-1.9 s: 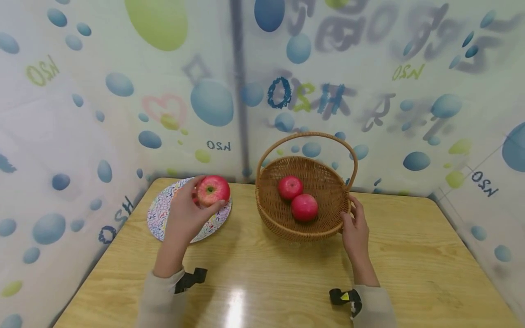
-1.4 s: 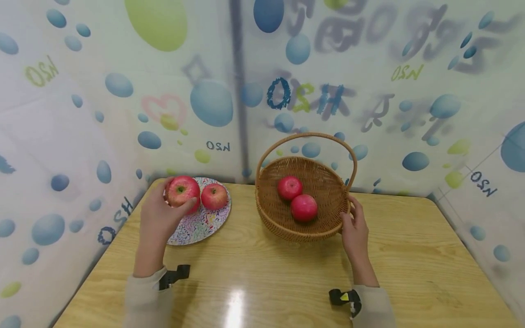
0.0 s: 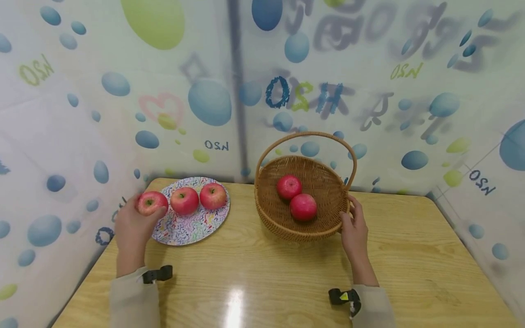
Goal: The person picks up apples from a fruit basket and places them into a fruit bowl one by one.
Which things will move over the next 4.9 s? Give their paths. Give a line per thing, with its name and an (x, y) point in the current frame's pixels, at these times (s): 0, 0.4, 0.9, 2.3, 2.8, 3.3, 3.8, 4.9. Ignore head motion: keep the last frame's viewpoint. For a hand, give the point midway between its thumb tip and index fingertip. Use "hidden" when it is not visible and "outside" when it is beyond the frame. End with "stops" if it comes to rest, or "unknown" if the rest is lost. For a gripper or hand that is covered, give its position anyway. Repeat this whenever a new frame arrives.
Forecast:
left hand: (146, 200) (148, 204) (148, 205) (149, 204) (147, 203) (146, 203) (164, 183) (294, 200)

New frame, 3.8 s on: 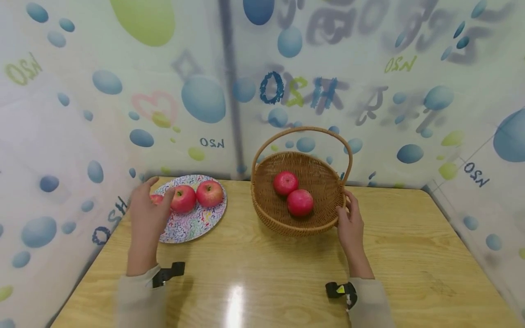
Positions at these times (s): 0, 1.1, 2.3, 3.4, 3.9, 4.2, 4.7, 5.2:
red apple: (300, 202) (300, 202) (303, 202) (300, 207) (304, 199) (304, 196) (296, 194) (274, 196)
left hand: (159, 182) (290, 197) (302, 199) (299, 204) (304, 196) (305, 193) (293, 192) (270, 197)

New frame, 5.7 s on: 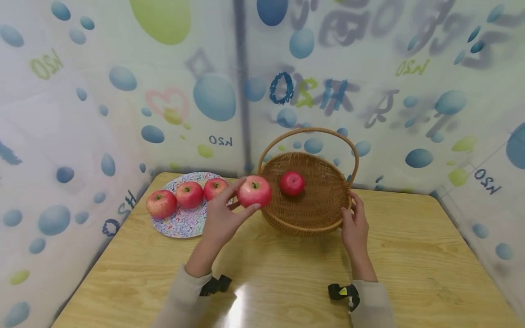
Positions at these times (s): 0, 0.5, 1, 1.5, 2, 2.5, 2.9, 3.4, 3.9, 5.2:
red apple: (255, 193) (229, 190) (206, 194) (204, 198) (205, 205) (206, 210) stops
left hand: (249, 191) (223, 188) (201, 191) (198, 195) (198, 202) (199, 206) (196, 209) (198, 210) (196, 204) (290, 184)

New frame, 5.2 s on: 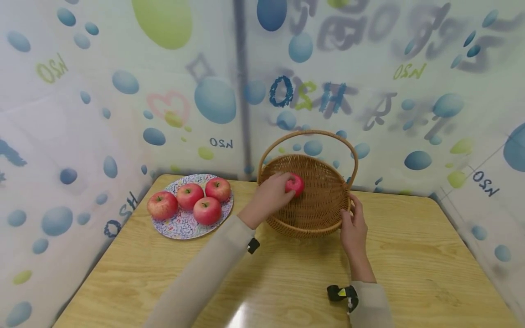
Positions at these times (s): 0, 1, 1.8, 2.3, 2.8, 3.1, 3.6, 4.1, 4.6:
red apple: (294, 186) (297, 195) (296, 201) (294, 202) (292, 204) (290, 206) (291, 202) (300, 194) (297, 192)
left hand: (290, 185) (294, 189) (297, 191) (296, 194) (295, 201) (291, 203) (290, 201) (298, 194) (296, 193)

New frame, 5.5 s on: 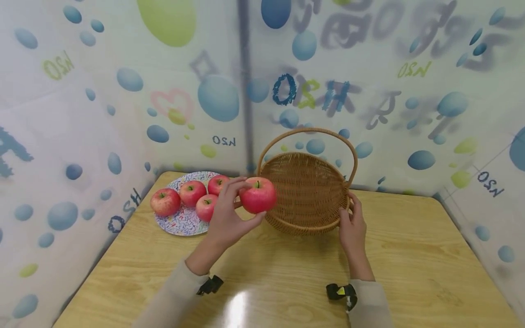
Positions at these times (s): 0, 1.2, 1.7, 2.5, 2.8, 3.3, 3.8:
red apple: (258, 195) (182, 207) (180, 212) (182, 217) stops
left hand: (254, 200) (177, 209) (174, 213) (178, 218) stops

